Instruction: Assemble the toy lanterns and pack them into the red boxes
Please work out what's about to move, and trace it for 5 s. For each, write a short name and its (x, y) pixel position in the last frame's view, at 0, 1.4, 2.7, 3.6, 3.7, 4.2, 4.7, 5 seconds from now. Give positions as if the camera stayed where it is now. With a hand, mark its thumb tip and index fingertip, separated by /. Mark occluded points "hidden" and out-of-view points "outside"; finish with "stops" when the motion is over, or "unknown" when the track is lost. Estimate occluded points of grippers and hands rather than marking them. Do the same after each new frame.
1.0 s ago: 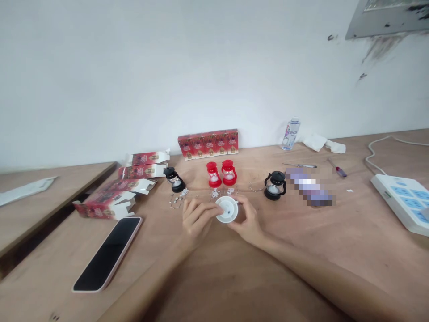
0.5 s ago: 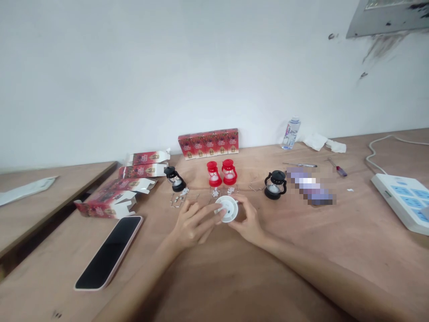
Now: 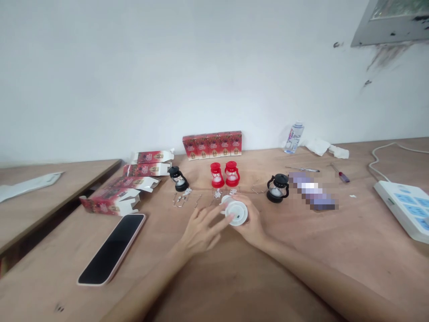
white toy lantern: (235, 211) (222, 213) (222, 218) (221, 219) (221, 219) (219, 221) (217, 219) (221, 219)
thin wire handle: hidden (199, 208) (198, 216) (200, 217) (199, 217) (200, 219) (197, 211) hidden
left hand: (215, 222)/(229, 210) (195, 199)/(193, 210) (200, 205)/(195, 212) (199, 206)/(195, 213) (199, 206)/(195, 213) (199, 208)/(195, 214) (199, 201)/(192, 205) (206, 217)/(206, 212)
right hand: (230, 217)/(234, 199) (230, 210)/(228, 210) (229, 213)/(231, 213) (228, 215)/(231, 212) (228, 215)/(231, 213) (227, 217)/(230, 213) (222, 223)/(229, 215) (219, 231)/(227, 208)

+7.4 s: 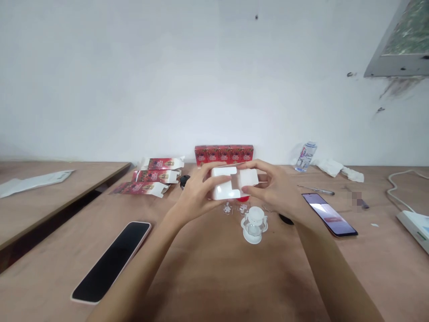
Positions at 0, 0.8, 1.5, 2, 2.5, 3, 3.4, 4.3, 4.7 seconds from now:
white toy lantern: (254, 225) (254, 225) (254, 225) (254, 225) (254, 225) (254, 225) (254, 225) (235, 209) (239, 209)
red cardboard box: (228, 182) (222, 186) (221, 195) (219, 193) (217, 193) (207, 162) (212, 215) (233, 236) (234, 236)
left hand: (230, 199)/(232, 180) (228, 191)/(226, 174) (238, 204)/(233, 182) (240, 213)/(234, 173) (237, 204)/(233, 173) (206, 178)/(192, 144) (216, 214)/(199, 186) (235, 242)/(216, 214) (235, 245)/(216, 217)
right hand: (244, 189)/(236, 169) (248, 171)/(239, 174) (234, 192)/(239, 183) (235, 189)/(238, 178) (226, 188)/(229, 174) (218, 201)/(213, 196) (246, 230)/(249, 204) (240, 201)/(243, 177) (234, 219)/(234, 190)

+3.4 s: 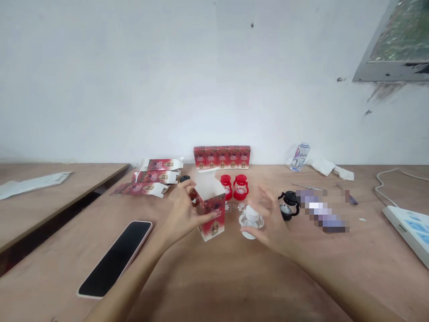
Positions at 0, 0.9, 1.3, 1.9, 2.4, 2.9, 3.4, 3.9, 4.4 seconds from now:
white toy lantern: (251, 223) (233, 206) (236, 207) (234, 219) hidden hidden hidden hidden hidden
red cardboard box: (211, 213) (230, 233) (231, 232) (231, 230) (236, 240) (233, 236) (264, 157) (254, 157) (254, 158)
left hand: (214, 212)/(198, 186) (233, 239)/(214, 212) (232, 241)/(214, 215) (232, 242)/(213, 206) (234, 254)/(234, 224) (235, 252)/(216, 209) (239, 269)/(238, 231) (237, 266)/(238, 232) (237, 262)/(237, 229)
right hand: (243, 226)/(245, 202) (237, 199)/(239, 177) (231, 216)/(231, 189) (241, 209)/(231, 213) (232, 222)/(227, 189) (237, 234)/(223, 227) (271, 160)/(278, 132) (254, 159)/(258, 145) (281, 195)/(277, 184)

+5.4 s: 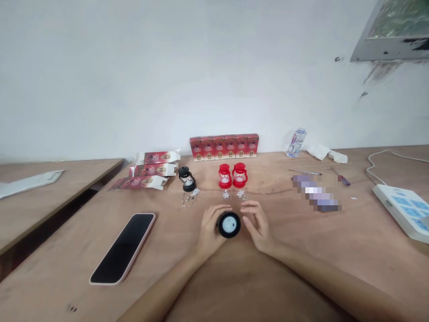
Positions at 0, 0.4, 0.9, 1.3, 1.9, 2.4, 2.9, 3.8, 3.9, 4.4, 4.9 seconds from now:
black toy lantern: (229, 224) (230, 225) (237, 216) (226, 202) (225, 207) stops
thin wire handle: (265, 190) (265, 190) (265, 190) (265, 190) (265, 190) (263, 192) (261, 194) (263, 193) (262, 193) (250, 201) (247, 201)
left hand: (231, 224)/(232, 213) (230, 224)/(232, 212) (228, 231)/(239, 214) (226, 210)/(217, 203) (220, 205)/(219, 203) stops
right hand: (246, 218)/(241, 213) (237, 231)/(234, 228) (242, 208)/(240, 201) (248, 200)/(246, 188) (271, 195)/(264, 193) (263, 196)/(260, 197) (261, 196)/(262, 198) (270, 201)/(263, 199) (269, 198)/(262, 192) (253, 196)/(251, 199) (253, 198)/(251, 201)

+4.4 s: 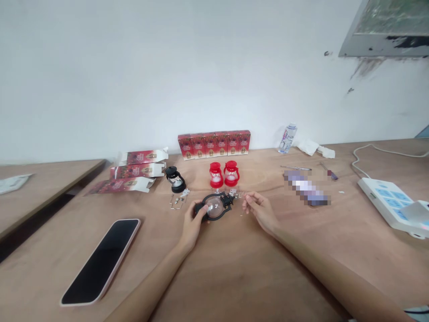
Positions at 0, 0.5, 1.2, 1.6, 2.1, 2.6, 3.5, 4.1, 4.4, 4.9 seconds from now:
black toy lantern: (214, 207) (217, 208) (218, 210) (221, 212) (221, 214) (223, 215) (220, 208) (224, 209) (231, 212) (231, 213)
thin wire handle: (242, 202) (238, 202) (240, 202) (242, 204) (242, 202) (243, 202) (246, 196) (241, 206) (236, 225) (236, 223)
left hand: (208, 205)/(206, 205) (210, 207)/(209, 206) (213, 208)/(210, 208) (216, 215)/(211, 212) (217, 216)/(212, 214) (219, 216)/(213, 214) (219, 217)/(210, 212) (222, 219)/(213, 213) (226, 223)/(221, 212) (227, 223)/(225, 211)
right hand: (245, 196)/(243, 199) (245, 198)/(243, 201) (243, 199)/(243, 203) (241, 201)/(241, 207) (245, 200)/(245, 207) (246, 201)/(246, 207) (251, 200)/(248, 201) (247, 217)/(243, 218) (237, 225)/(234, 228) (236, 221)/(237, 217)

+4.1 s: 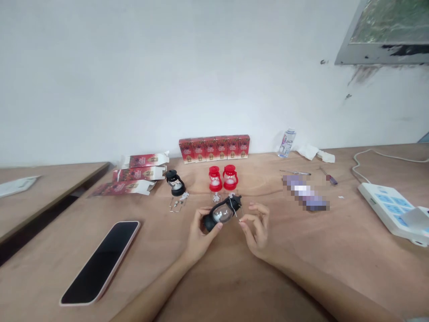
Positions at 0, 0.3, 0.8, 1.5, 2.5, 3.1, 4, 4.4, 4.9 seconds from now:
black toy lantern: (222, 213) (228, 216) (229, 217) (223, 212) (263, 199) (267, 196) stops
red cardboard box: (125, 188) (125, 188) (125, 188) (125, 188) (125, 188) (139, 184) (202, 226) (199, 232) (198, 233)
thin wire handle: (234, 210) (228, 228) (228, 225) (234, 218) hidden hidden hidden hidden hidden
left hand: (220, 223)/(211, 217) (224, 227)/(219, 216) (225, 227)/(224, 215) (211, 218)/(214, 203) (168, 198)/(172, 182) (146, 188)/(137, 175) (220, 241)/(222, 232) (217, 244)/(221, 229) (221, 247)/(226, 237)
right hand: (244, 222)/(240, 222) (234, 229)/(231, 232) (233, 225)/(234, 221) (249, 219)/(243, 222) (259, 204)/(268, 190) unknown

